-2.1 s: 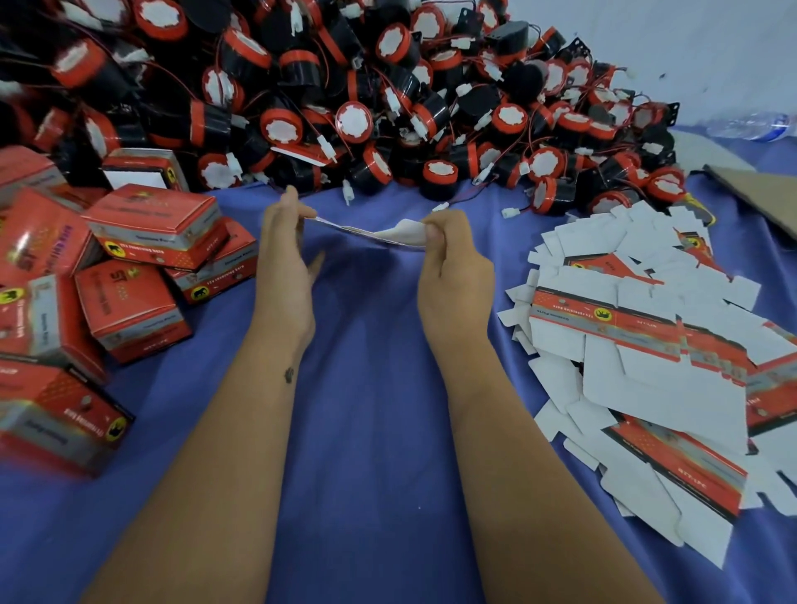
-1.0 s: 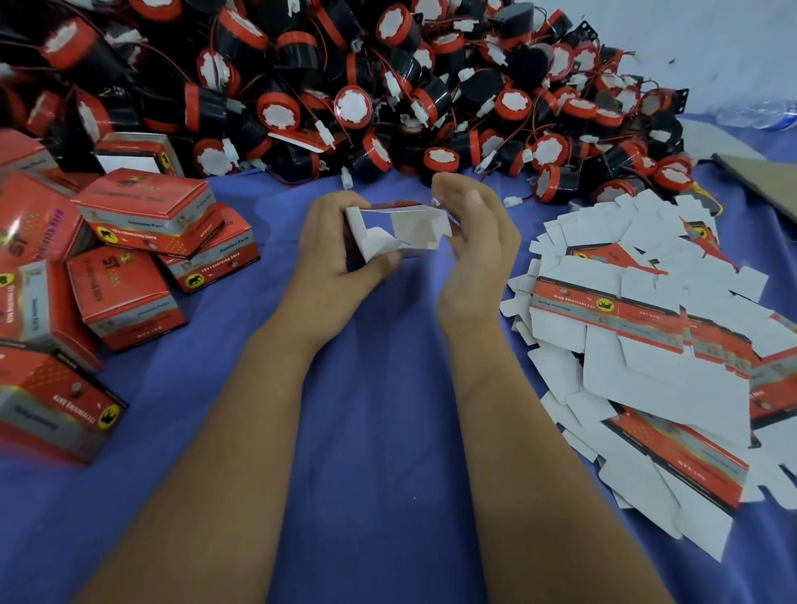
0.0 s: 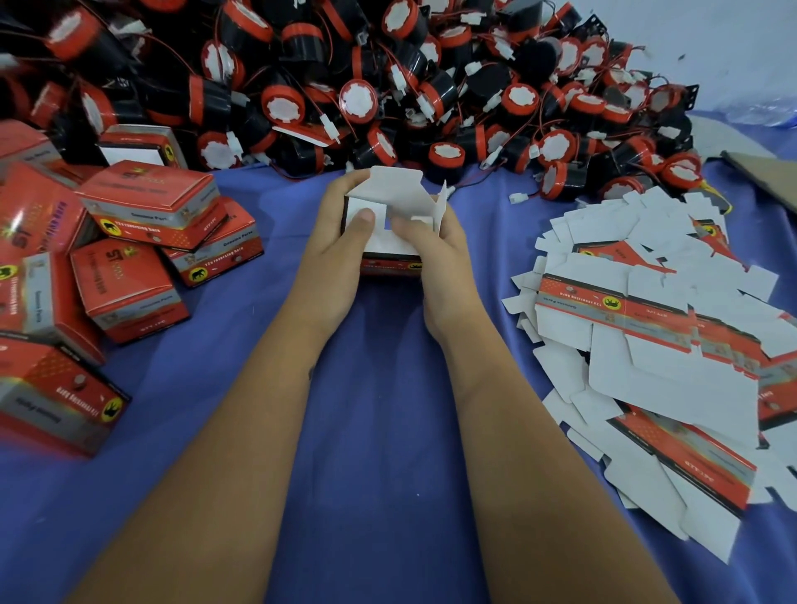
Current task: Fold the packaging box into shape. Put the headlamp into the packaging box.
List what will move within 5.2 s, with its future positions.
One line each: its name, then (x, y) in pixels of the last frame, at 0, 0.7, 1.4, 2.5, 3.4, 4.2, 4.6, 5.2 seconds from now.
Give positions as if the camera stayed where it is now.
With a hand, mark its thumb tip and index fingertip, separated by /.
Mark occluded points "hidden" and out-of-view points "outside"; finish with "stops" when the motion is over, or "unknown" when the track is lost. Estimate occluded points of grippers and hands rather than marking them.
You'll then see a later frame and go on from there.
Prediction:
red cardboard packaging box: (392, 233) (382, 240) (378, 220) (357, 212) (360, 211) (362, 211) (342, 202) (333, 179)
black and red headlamp: hidden hidden hidden hidden hidden hidden (482, 173) (384, 230)
left hand: (366, 212)/(375, 172) (356, 207)/(367, 213) (354, 202)/(350, 169) (386, 241)/(333, 192) (385, 242)/(332, 184) (387, 239)/(334, 183) (378, 227)/(313, 183) (336, 185)/(310, 185)
right hand: (395, 220)/(389, 203) (415, 223)/(388, 202) (410, 199)/(401, 180) (423, 171)/(409, 195) (424, 197)/(441, 164) (434, 200)/(447, 186) (416, 215)/(420, 212) (431, 238)/(443, 257)

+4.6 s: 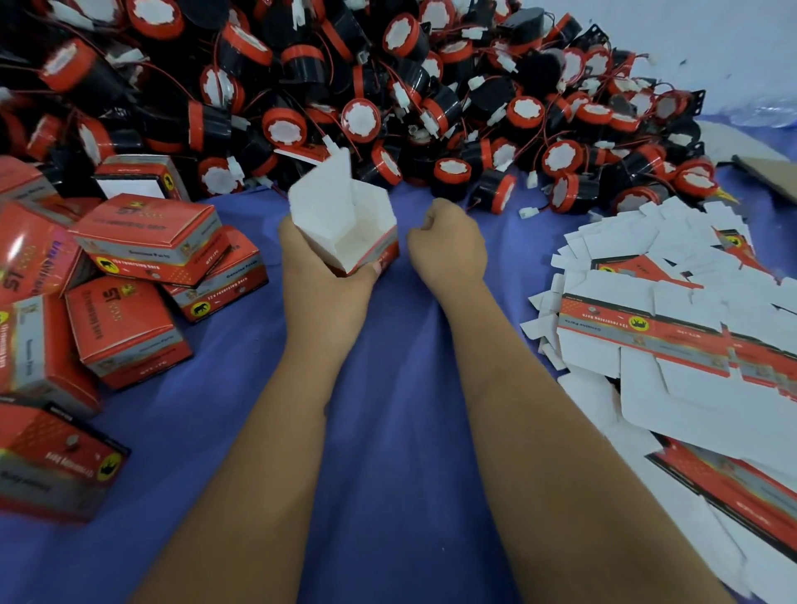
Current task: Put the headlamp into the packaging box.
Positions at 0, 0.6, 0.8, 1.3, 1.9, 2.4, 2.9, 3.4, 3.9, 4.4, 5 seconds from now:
red cardboard packaging box: (349, 227) (340, 204) (341, 208) (345, 210) (356, 228) (360, 237) (368, 256) (377, 262) stops
black and red headlamp: (493, 191) (394, 254) (390, 258) (506, 196) (379, 236) (364, 231) (346, 259) (357, 260) (360, 260) (360, 259) (369, 259)
left hand: (388, 251)/(318, 208) (343, 211)/(316, 210) (344, 213)/(322, 214) (369, 226)/(315, 217) (385, 265)/(350, 228) (375, 271)/(348, 228) (350, 263)/(343, 227) (362, 256)/(358, 211) (364, 252)/(354, 209) (365, 252)/(353, 217) (361, 238)/(367, 235)
right hand: (425, 235)/(429, 232) (443, 260)/(457, 280) (400, 242)/(424, 208) (473, 192)/(518, 179) (397, 267)/(352, 220) (357, 256)/(370, 217) (430, 217)/(446, 234) (419, 192)/(387, 217) (406, 245)/(414, 201) (406, 241)/(406, 246) (394, 260)/(387, 271)

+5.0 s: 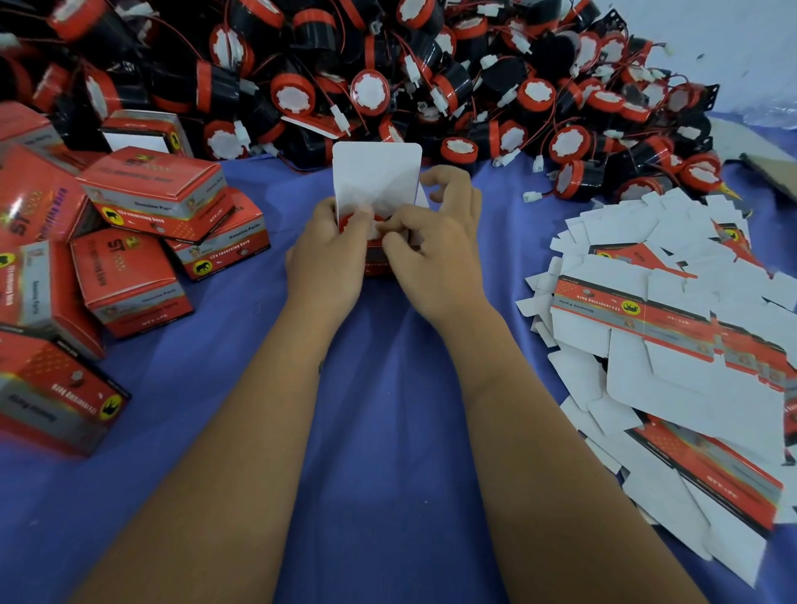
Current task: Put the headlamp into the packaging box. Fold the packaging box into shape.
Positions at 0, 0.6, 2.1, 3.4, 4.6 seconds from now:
red cardboard packaging box: (376, 230) (380, 237) (381, 237) (336, 188) (284, 187)
red cardboard packaging box: (661, 321) (661, 321) (661, 321) (661, 321) (467, 244)
left hand: (365, 206)/(370, 204) (349, 216)/(375, 195) (364, 224)/(374, 202) (330, 213)/(351, 177) (412, 237)/(396, 219)
right hand: (396, 231)/(388, 243) (399, 220)/(413, 186) (408, 227)/(397, 211) (360, 259)/(346, 194) (487, 233)/(501, 221)

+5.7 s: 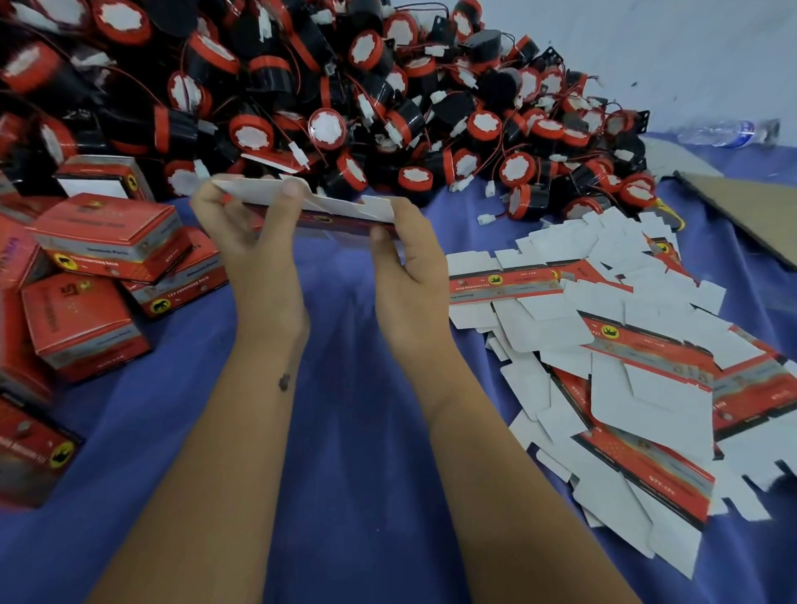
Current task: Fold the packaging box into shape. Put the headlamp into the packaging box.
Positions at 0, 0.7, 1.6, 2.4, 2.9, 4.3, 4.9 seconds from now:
red cardboard packaging box: (311, 208) (341, 217) (352, 215) (378, 253) (361, 253) (304, 205) (280, 174)
left hand: (296, 191)/(256, 185) (375, 225)/(344, 171) (323, 192)/(310, 157) (340, 228)/(361, 192) (334, 241)/(342, 187) (302, 208)/(292, 206) (307, 215)/(252, 199)
right hand: (381, 234)/(361, 209) (340, 246)/(392, 173) (391, 220)/(401, 220) (379, 242)/(392, 222) (371, 241)/(371, 214) (394, 212)/(393, 195) (326, 166)/(345, 152)

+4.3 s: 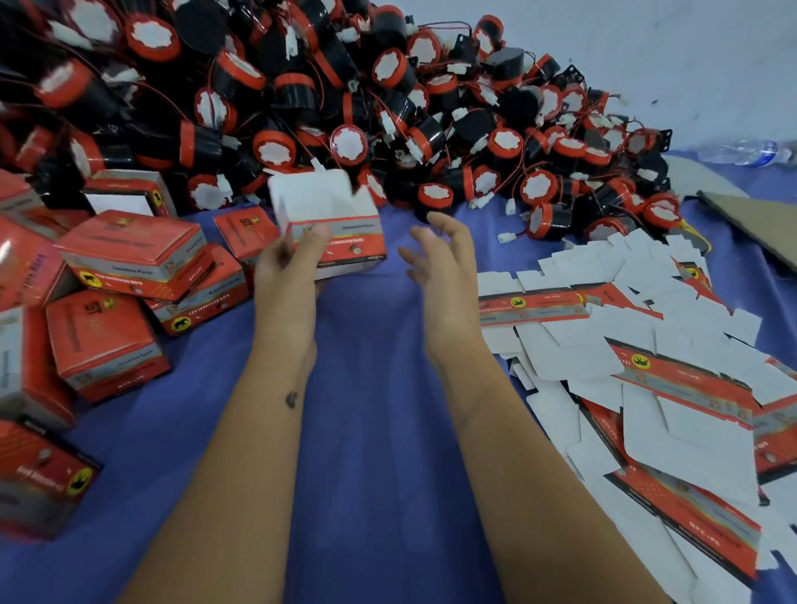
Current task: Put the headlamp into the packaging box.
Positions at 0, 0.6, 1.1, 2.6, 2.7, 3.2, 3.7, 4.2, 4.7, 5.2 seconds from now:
red cardboard packaging box: (334, 230) (315, 220) (319, 219) (379, 274) (380, 275) (382, 282) (382, 282) (380, 280) (380, 283) (380, 287)
black and red headlamp: (370, 188) (369, 182) (419, 235) (361, 273) (361, 273) (362, 279) (362, 279) (362, 277) (376, 279) hidden
left hand: (326, 228)/(315, 225) (330, 235)/(275, 217) (327, 234)/(293, 223) (375, 264)/(366, 237) (373, 269)/(364, 235) (373, 277)/(364, 238) (372, 274)/(361, 239) (378, 271)/(360, 235) (354, 271)/(363, 251) (358, 277)/(367, 246)
right hand: (419, 233)/(418, 216) (347, 183)/(366, 168) (408, 223)/(426, 209) (416, 253)/(415, 211) (419, 256)/(388, 232) (429, 247)/(423, 226) (418, 271)/(426, 227) (406, 279)/(397, 260) (404, 275)/(433, 229) (394, 287)/(390, 258)

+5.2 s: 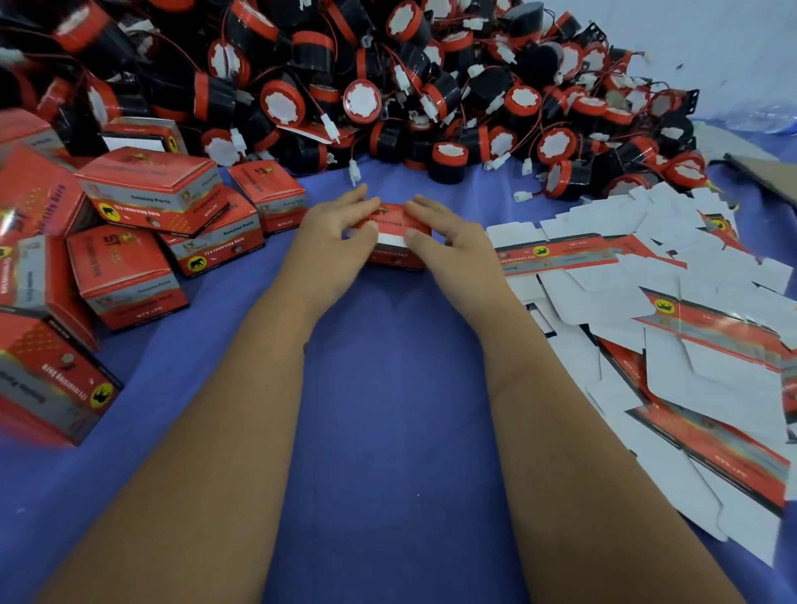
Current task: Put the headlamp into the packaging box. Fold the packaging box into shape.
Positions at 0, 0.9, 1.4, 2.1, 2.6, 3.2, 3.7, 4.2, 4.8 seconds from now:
red cardboard packaging box: (394, 237) (393, 236) (397, 234) (384, 217) (282, 143) (195, 148) stops
red cardboard packaging box: (549, 255) (549, 255) (549, 255) (549, 255) (549, 255) (549, 255) (524, 258) (386, 230) (374, 167)
left hand: (372, 223)/(380, 193) (370, 225)/(384, 204) (379, 248)/(386, 233) (395, 245)/(372, 221) (300, 159)/(256, 155) (304, 203)/(241, 169) (362, 224)/(378, 215) (355, 211)/(326, 153) (428, 220)/(323, 127)
right hand: (408, 231)/(403, 204) (408, 222)/(410, 197) (439, 240)/(415, 227) (442, 229)/(414, 201) (303, 158)/(307, 120) (425, 199)/(432, 188) (438, 227)/(455, 199) (429, 213)/(447, 177) (426, 232)/(402, 171)

